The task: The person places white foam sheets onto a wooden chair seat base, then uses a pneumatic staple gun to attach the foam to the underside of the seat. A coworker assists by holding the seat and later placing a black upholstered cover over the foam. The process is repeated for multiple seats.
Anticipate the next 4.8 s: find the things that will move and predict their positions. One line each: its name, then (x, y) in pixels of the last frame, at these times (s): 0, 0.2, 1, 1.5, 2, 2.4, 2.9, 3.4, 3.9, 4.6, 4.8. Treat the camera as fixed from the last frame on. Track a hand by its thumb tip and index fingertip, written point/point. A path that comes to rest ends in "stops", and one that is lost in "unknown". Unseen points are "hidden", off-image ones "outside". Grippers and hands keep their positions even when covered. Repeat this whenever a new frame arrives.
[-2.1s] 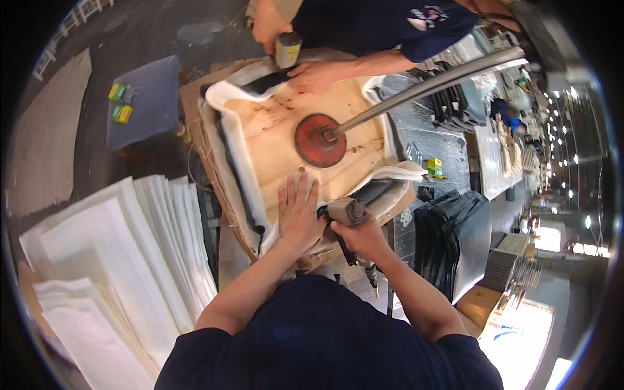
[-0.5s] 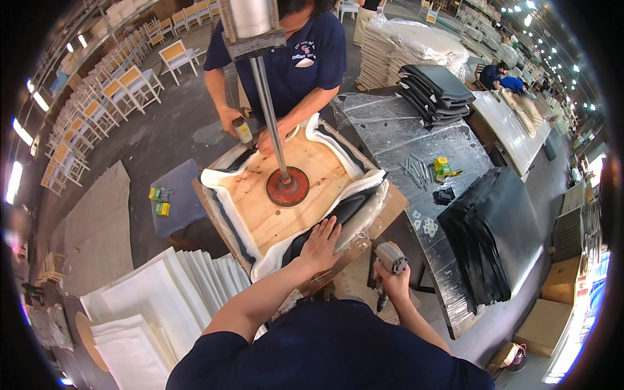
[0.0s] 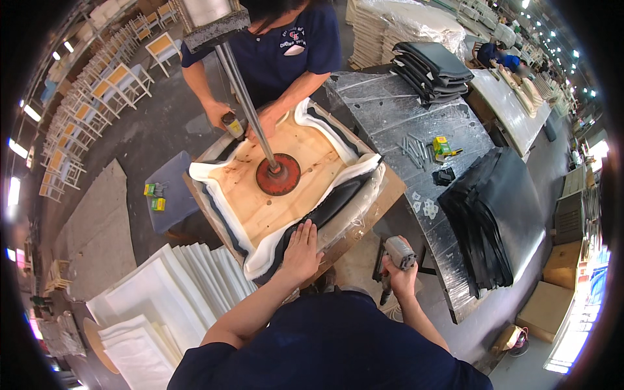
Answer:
grey pneumatic staple gun: (398, 255) (401, 256) (397, 257) (395, 254) (370, 242) (348, 231) (344, 230) stops
left hand: (322, 253)/(312, 224) (323, 251)/(313, 223) (339, 237)/(333, 211) (345, 234)/(342, 206) (302, 262)/(305, 257) (239, 256)/(243, 256) (253, 250)/(240, 241) stops
right hand: (384, 258)/(397, 237) (386, 258)/(398, 238) (381, 258)/(395, 238) (379, 258)/(392, 237) (355, 250)/(364, 226) (335, 241)/(341, 216) (331, 241)/(336, 215) stops

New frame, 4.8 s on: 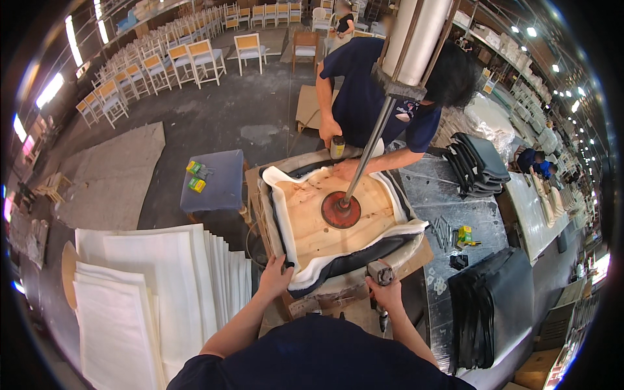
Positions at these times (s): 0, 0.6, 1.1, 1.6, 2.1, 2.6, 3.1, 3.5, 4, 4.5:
grey pneumatic staple gun: (379, 274) (382, 276) (382, 274) (382, 274) (388, 285) (369, 323) (385, 298) (395, 287) stops
left hand: (292, 268)/(283, 254) (281, 264)/(284, 256) (283, 264)/(284, 257) (284, 266)/(285, 254) (285, 277)/(292, 257) (322, 294)/(322, 277) (344, 276)/(342, 260) (377, 270)/(380, 263) (348, 282)/(348, 270) (376, 271)/(373, 266)
right hand: (366, 278)/(377, 260) (368, 278)/(379, 261) (368, 278)/(380, 261) (369, 278)/(382, 261) (375, 288)/(388, 271) (355, 331)/(364, 305) (372, 301)/(383, 282) (384, 291)/(392, 274) stops

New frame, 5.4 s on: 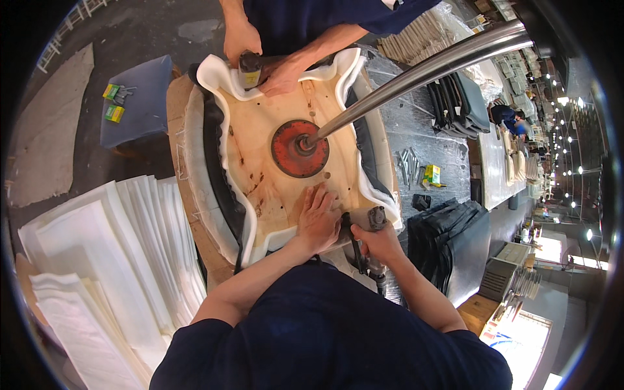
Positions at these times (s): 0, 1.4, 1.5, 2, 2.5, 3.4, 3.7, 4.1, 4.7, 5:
grey pneumatic staple gun: (370, 224) (363, 226) (365, 227) (324, 244) (319, 241) (361, 238) (360, 229) (359, 223) (353, 225) (349, 226)
left hand: (340, 221)/(337, 216) (293, 244)/(286, 236) (294, 241)/(289, 236) (297, 233)/(295, 230) (296, 234)/(296, 231) (334, 225)/(333, 213) (335, 220)/(333, 216) (333, 220)/(329, 214) (329, 226)/(324, 218) (324, 226)/(320, 218)
right hand: (352, 227)/(359, 232) (343, 229)/(352, 228) (344, 230)/(353, 230) (308, 249)/(311, 244) (301, 244)/(307, 243) (347, 243)/(351, 239) (346, 235)/(351, 233) (344, 227)/(350, 228) (338, 231)/(345, 233) (334, 233)/(343, 231)

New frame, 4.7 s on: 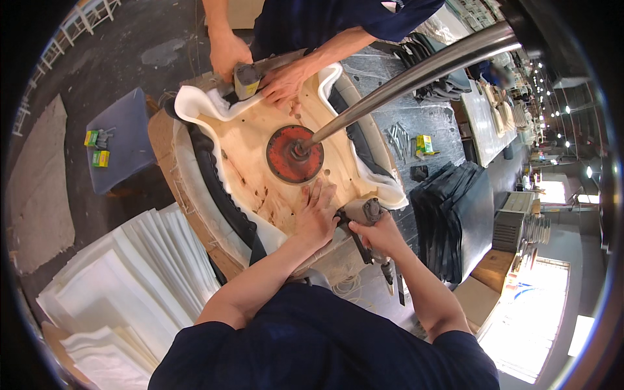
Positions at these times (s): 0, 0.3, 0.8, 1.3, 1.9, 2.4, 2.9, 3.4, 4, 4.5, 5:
grey pneumatic staple gun: (362, 214) (358, 216) (355, 218) (351, 221) (350, 224) (347, 226) (343, 230) (342, 231) (367, 264) (397, 234) (403, 189)
wooden chair seat with foam and black cover: (288, 163) (287, 163) (288, 162) (287, 162) (287, 163) (286, 164) (286, 165) (285, 165) (290, 175) (306, 170) (309, 157)
left hand: (338, 220)/(332, 213) (334, 221)/(328, 214) (329, 223)/(322, 215) (324, 224)/(319, 213) (322, 220)/(318, 207) (319, 224)/(312, 194) (311, 218)/(312, 191) (299, 218)/(312, 192) (327, 262)/(334, 242) (323, 252)/(327, 224) (314, 252)/(318, 227)
right hand: (349, 224)/(355, 223) (345, 226)/(353, 221) (341, 229)/(347, 221) (337, 231)/(344, 222) (334, 233)/(344, 227) (332, 238)/(340, 233) (328, 239)/(336, 240) (325, 241)/(335, 243) (353, 271)/(369, 249) (394, 229)/(396, 229) (400, 179)/(400, 178)

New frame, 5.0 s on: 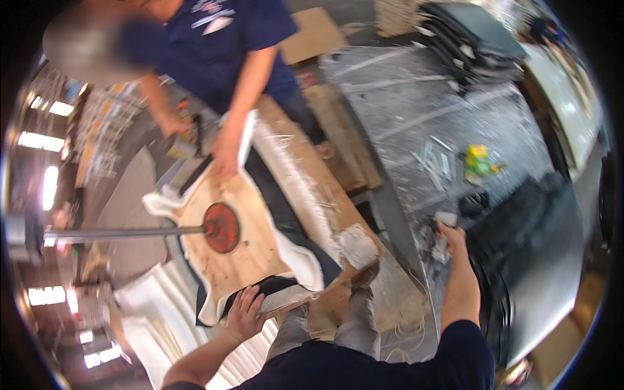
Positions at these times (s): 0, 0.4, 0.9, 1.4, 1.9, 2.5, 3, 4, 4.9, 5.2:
wooden chair seat with foam and black cover: (237, 232) (220, 236) (192, 262) (194, 264) (191, 269) (197, 273) (189, 243) stops
padded seat mould on swivel board: (263, 229) (263, 229) (251, 225) (249, 226) (249, 230) (249, 243) (252, 226) (252, 226) (250, 242) (225, 277)
black vinyl cover sheet: (536, 268) (536, 268) (536, 268) (536, 268) (536, 268) (536, 268) (536, 268) (545, 288) (548, 275) (538, 265)
left hand: (266, 313)/(262, 293) (277, 315)/(271, 295) (279, 310)/(272, 289) (278, 311)/(270, 290) (281, 305)/(271, 288) (276, 305)/(269, 287) (289, 303)/(280, 278) (301, 284)/(294, 257) (283, 310)/(277, 283) (291, 313)/(275, 290)
right hand: (436, 220)/(439, 217) (445, 222)/(451, 223) (350, 200)/(357, 193) (342, 207)/(358, 192) (348, 198)/(357, 180) (356, 246)/(365, 223) (391, 304)/(401, 294) (507, 332)/(506, 333) (524, 333)/(520, 326) (525, 326)/(520, 324)

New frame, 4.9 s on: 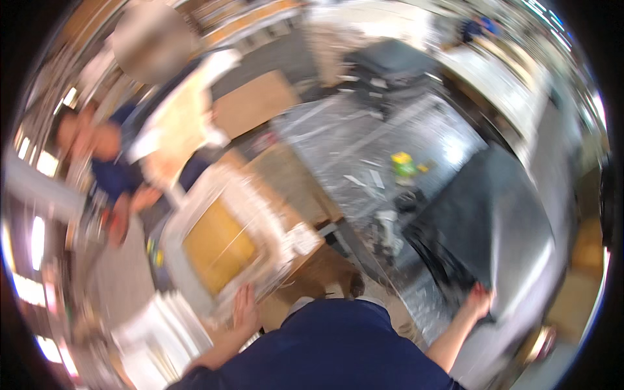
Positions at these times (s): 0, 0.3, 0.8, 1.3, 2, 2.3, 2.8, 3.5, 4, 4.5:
wooden chair seat with foam and black cover: (178, 127) (178, 127) (178, 127) (178, 127) (178, 127) (178, 127) (178, 127) (178, 127) (214, 232) (219, 223)
padded seat mould on swivel board: (224, 244) (211, 257) (204, 278) (191, 287) stops
black vinyl cover sheet: (492, 224) (477, 224) (484, 217) (478, 220) (476, 220) (476, 217) (479, 219) (476, 210) (470, 208) (480, 214)
left hand: (257, 306)/(249, 282) (263, 306)/(247, 286) (288, 292)/(279, 273) (289, 293)/(282, 275) (280, 290)/(273, 275) (278, 284)/(269, 270) (281, 284)/(272, 270) (286, 279)/(275, 265) (271, 266)/(267, 261) (267, 254)/(271, 263)
right hand: (497, 284)/(490, 281) (496, 279)/(490, 279) (483, 254)/(481, 258) (476, 264)/(477, 268) (476, 276)/(478, 278) (471, 274)/(474, 275) (468, 271)/(471, 273) (472, 267)/(475, 269) (481, 283)/(484, 285) (489, 278)/(487, 278)

